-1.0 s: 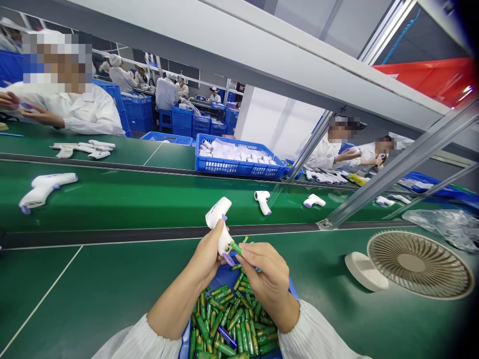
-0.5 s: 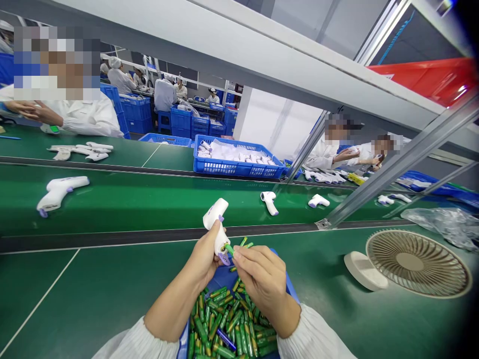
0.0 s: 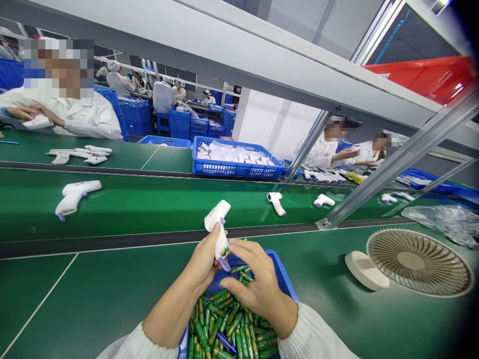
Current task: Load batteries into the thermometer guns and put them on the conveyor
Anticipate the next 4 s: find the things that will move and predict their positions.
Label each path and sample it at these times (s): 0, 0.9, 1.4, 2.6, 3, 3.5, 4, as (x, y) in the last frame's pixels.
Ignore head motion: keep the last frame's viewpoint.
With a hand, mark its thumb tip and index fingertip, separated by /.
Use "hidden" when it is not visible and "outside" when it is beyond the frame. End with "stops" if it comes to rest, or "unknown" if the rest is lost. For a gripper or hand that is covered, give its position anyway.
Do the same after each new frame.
white and purple thermometer gun: (219, 225) (189, 194) (230, 203) stops
white and purple thermometer gun: (76, 194) (76, 194) (111, 190) (204, 221) (203, 221) (209, 220) (230, 222)
left hand: (220, 221)/(227, 233) (197, 198)/(193, 199) (114, 195)/(116, 202) (201, 216)/(210, 222) (202, 215)/(212, 223) (206, 214)/(217, 222) (231, 222)/(233, 234)
right hand: (228, 271)/(229, 246) (230, 260)/(223, 257) (216, 308)/(221, 307) (217, 310)/(212, 302) (209, 318)/(211, 314) (222, 264)/(219, 263) (237, 249)/(240, 244)

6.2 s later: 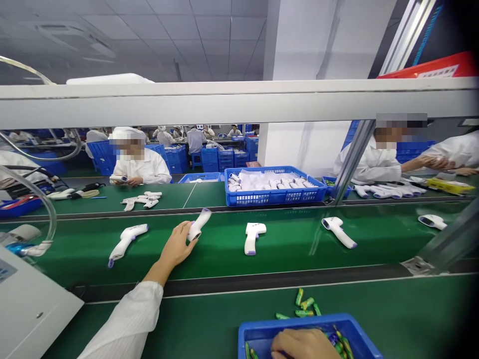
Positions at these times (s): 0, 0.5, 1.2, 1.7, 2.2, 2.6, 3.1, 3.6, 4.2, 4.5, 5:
white and purple thermometer gun: (198, 225) (222, 243) stops
white and purple thermometer gun: (127, 239) (142, 234) (260, 278) (259, 278) (257, 273) (267, 283) (256, 284) (258, 283) (265, 279) (269, 279) (271, 281)
green and gold battery: hidden hidden hidden hidden (281, 319) (278, 320) (263, 299) (264, 302) hidden hidden hidden
left hand: (196, 237)/(194, 223) (141, 242)/(136, 246) (262, 269)/(266, 279) (255, 268)/(261, 276) (262, 274)/(266, 278) (263, 273)/(272, 280) (252, 266)/(263, 279) (252, 266)/(264, 279) (263, 272)/(273, 283) (267, 274)/(273, 285) (272, 279)/(277, 296)

